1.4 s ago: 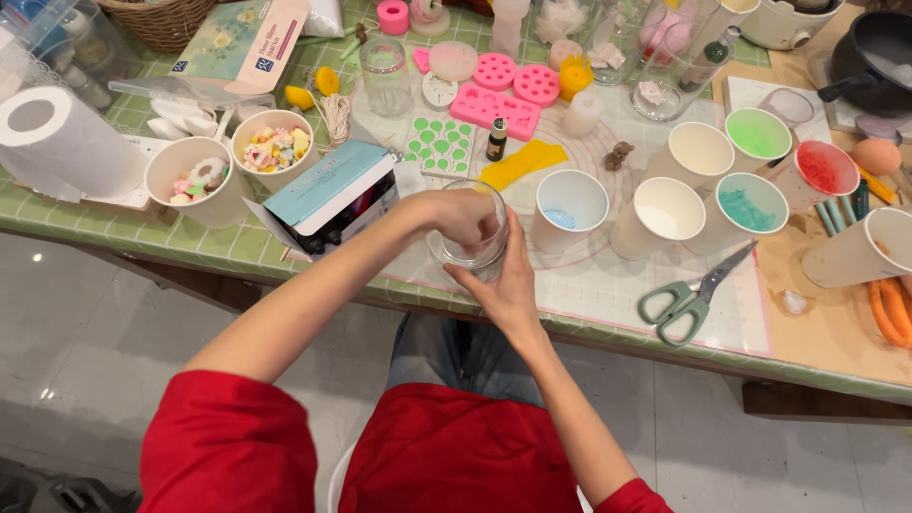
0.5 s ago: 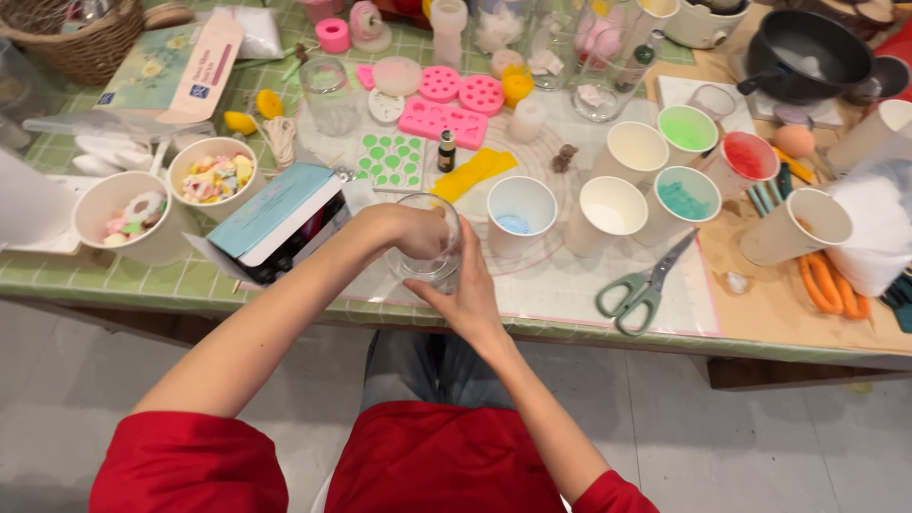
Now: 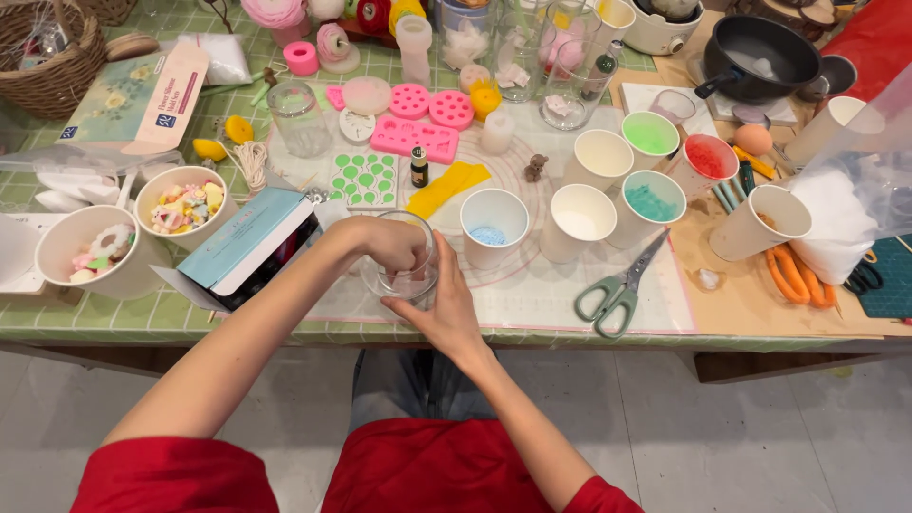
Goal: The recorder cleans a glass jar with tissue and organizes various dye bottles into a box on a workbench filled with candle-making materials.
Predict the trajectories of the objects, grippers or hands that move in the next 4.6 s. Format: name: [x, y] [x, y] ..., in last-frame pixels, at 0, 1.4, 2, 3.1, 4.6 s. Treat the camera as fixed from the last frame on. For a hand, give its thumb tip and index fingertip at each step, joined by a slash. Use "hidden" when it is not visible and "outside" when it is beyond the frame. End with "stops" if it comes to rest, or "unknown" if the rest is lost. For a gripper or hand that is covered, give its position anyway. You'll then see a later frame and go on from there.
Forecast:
clear glass jar: [399, 261] [403, 258] [411, 264] [402, 256] [423, 320]
left hand: [400, 271]/[413, 273] [398, 262]/[399, 259] [414, 256]/[418, 249] [417, 295]/[410, 289] [374, 387]/[374, 317]
right hand: [386, 303]/[438, 231] [388, 303]/[439, 229] [390, 300]/[442, 230] [395, 305]/[439, 229] [409, 391]/[443, 253]

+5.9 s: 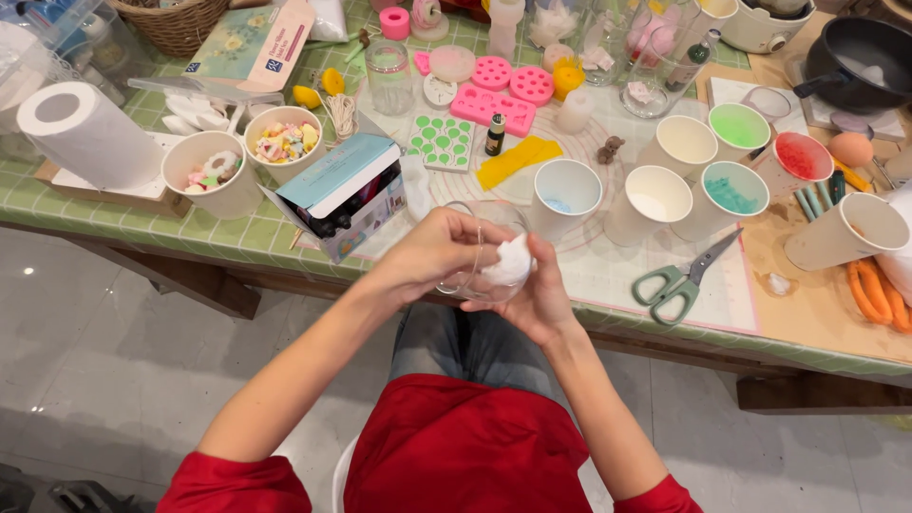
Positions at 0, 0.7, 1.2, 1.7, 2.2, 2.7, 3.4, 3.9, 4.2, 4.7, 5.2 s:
clear glass jar: [483, 252] [500, 246] [513, 235] [509, 240] [506, 248] [503, 242] [510, 253] [494, 265] [501, 268] [498, 280] [519, 280]
crumpled white tissue: [509, 262] [510, 277] [511, 223] [512, 237] [512, 249] [461, 249] [471, 267] [510, 251] [497, 301] [503, 302] [526, 306]
left hand: [494, 260]/[513, 247] [497, 278]/[518, 264] [487, 222]/[502, 194] [503, 258]/[518, 232] [498, 239]/[509, 219] [478, 239]/[501, 235] [483, 283]/[493, 244] [485, 256]/[502, 244] [487, 309]/[506, 303] [494, 302]/[506, 300] [521, 303]/[535, 295]
right hand: [537, 235]/[478, 230] [540, 240]/[497, 216] [564, 241]/[515, 210] [538, 237]/[514, 216] [529, 244]/[511, 222] [486, 285]/[535, 203] [549, 268]/[508, 209] [500, 314]/[512, 209] [524, 306]/[509, 214] [540, 295]/[493, 231] [571, 287]/[512, 238]

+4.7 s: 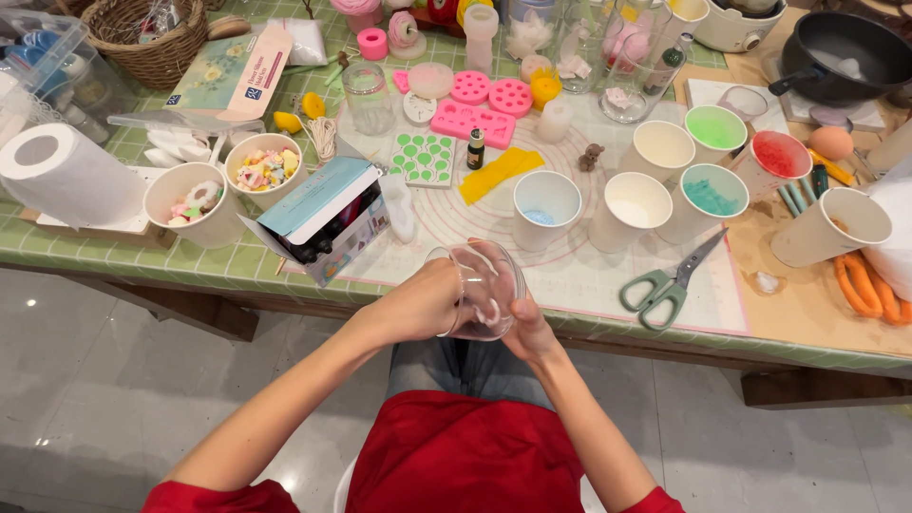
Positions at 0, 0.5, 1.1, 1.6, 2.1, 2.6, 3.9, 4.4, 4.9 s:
clear glass jar: [477, 291] [499, 290] [620, 322] [779, 353] [782, 375] [552, 293] [544, 176] [546, 162] [546, 162]
crumpled white tissue: [486, 312] [508, 315] [641, 311] [759, 308] [814, 297] [802, 287] stops
paper cup with blue wax: [546, 207] [546, 207] [546, 207] [546, 207] [546, 207] [546, 207] [563, 256] [555, 242] [536, 234]
left hand: [476, 313]/[487, 310] [503, 312]/[516, 304] [621, 340]/[640, 342] [765, 308]/[782, 302] [820, 315]/[819, 244] [584, 333]/[546, 199] [551, 169]/[537, 117] [479, 199]/[480, 188] [468, 224]/[470, 217]
right hand: [517, 304]/[472, 242] [549, 294]/[492, 247] [689, 343]/[626, 275] [870, 394]/[780, 313] [847, 421]/[767, 339] [638, 314]/[564, 254] [532, 272]/[598, 239] [528, 263]/[581, 219] [520, 266]/[562, 219]

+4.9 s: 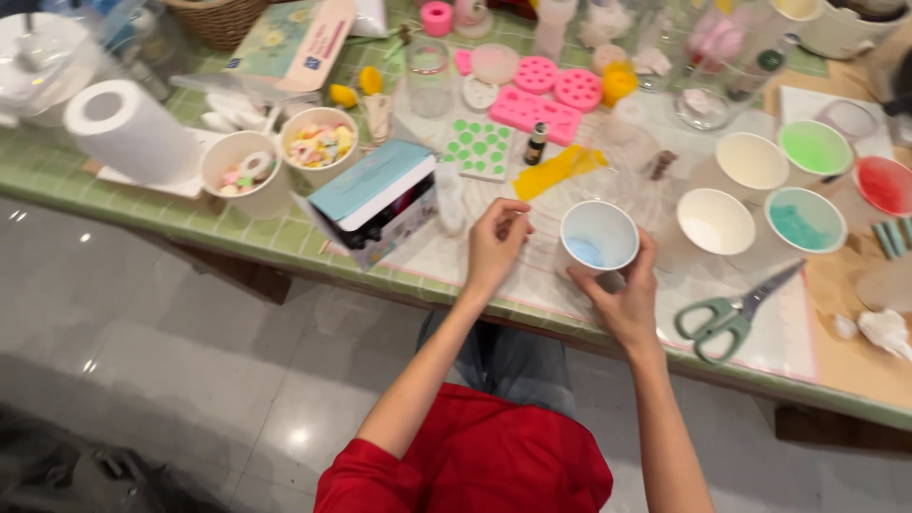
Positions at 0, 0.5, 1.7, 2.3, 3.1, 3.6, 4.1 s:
dye box with light blue lid: [375, 204] [375, 204] [361, 186] stops
yellow dye bottle: hidden hidden hidden [315, 174] [363, 146] [478, 188] [483, 203]
left hand: [523, 219]/[527, 212] [411, 223]/[415, 211] [370, 248]/[371, 208] [317, 182]/[330, 166] [361, 158]/[366, 122] [377, 213]/[405, 194] [363, 213]/[376, 190]
right hand: [575, 270]/[628, 227] [584, 270]/[671, 218] [411, 190]/[396, 165] [400, 196]/[394, 173] [383, 175]/[387, 134] [472, 204]/[488, 183] [486, 215]/[516, 174]

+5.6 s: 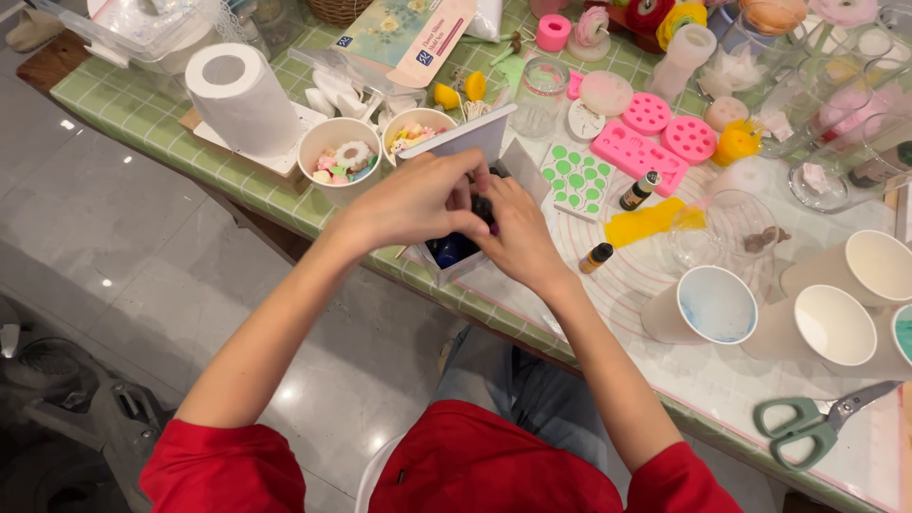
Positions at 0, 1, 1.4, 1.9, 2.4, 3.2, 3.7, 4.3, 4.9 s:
dye box with light blue lid: [465, 214] [465, 214] [465, 214] [465, 214] [473, 214] [484, 220] [480, 217] [457, 211] [461, 210]
dark dye bottle with black cap: [483, 209] [521, 211] [512, 231] [512, 229] [495, 278] [493, 285] [484, 277] hidden hidden
blue dye bottle: [447, 251] [447, 251] [447, 251] [447, 251] [447, 251] [463, 256] [466, 167] [601, 214] hidden
left hand: [472, 216]/[466, 187] [466, 179]/[463, 173] [450, 159]/[464, 152] [446, 195]/[448, 182] [453, 224]/[446, 209] [450, 279]/[459, 246] [453, 203]/[448, 170] [600, 249]/[605, 223] [574, 219]/[587, 212]
right hand: [459, 227]/[467, 188] [499, 218]/[501, 212] [494, 232]/[502, 232] [496, 234]/[502, 231] [478, 289]/[469, 254] [492, 290]/[478, 263] [476, 287]/[470, 258] [482, 277]/[484, 235] [472, 276]/[475, 245]

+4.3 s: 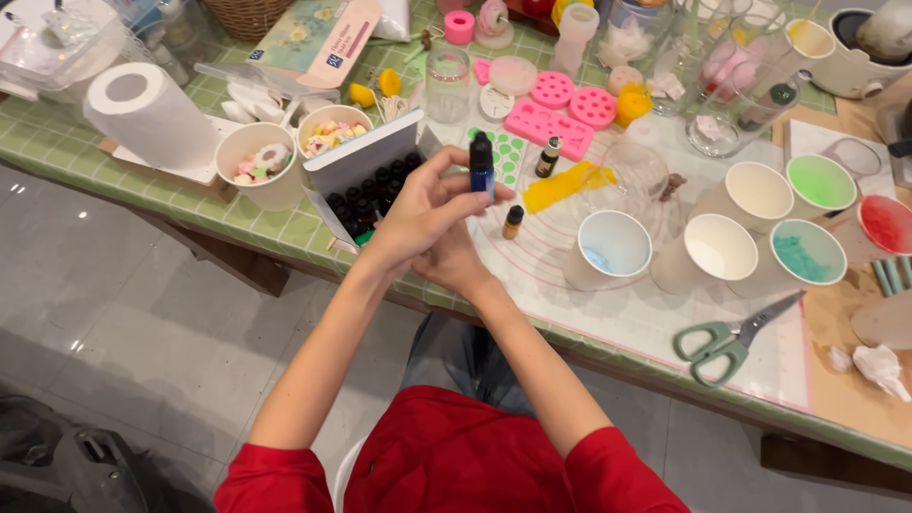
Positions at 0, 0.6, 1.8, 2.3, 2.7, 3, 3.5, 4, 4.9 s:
dye box with light blue lid: [370, 192] [373, 190] [389, 200] stops
blue dye bottle: [482, 165] hidden [491, 194] stops
orange-red dye bottle: hidden hidden hidden [413, 163] [412, 158] [477, 131] [537, 228] [531, 221] [531, 221]
left hand: [485, 196]/[488, 173] [488, 188]/[500, 181] [409, 170]/[418, 159] [409, 161]/[408, 155] [411, 148]/[409, 142] [462, 114]/[459, 107] [540, 216]/[542, 206] [332, 206]/[339, 194] [345, 187]/[332, 181]
right hand: [405, 252]/[399, 211] [395, 252]/[391, 221] [402, 265]/[385, 239] [398, 265]/[384, 235] stops

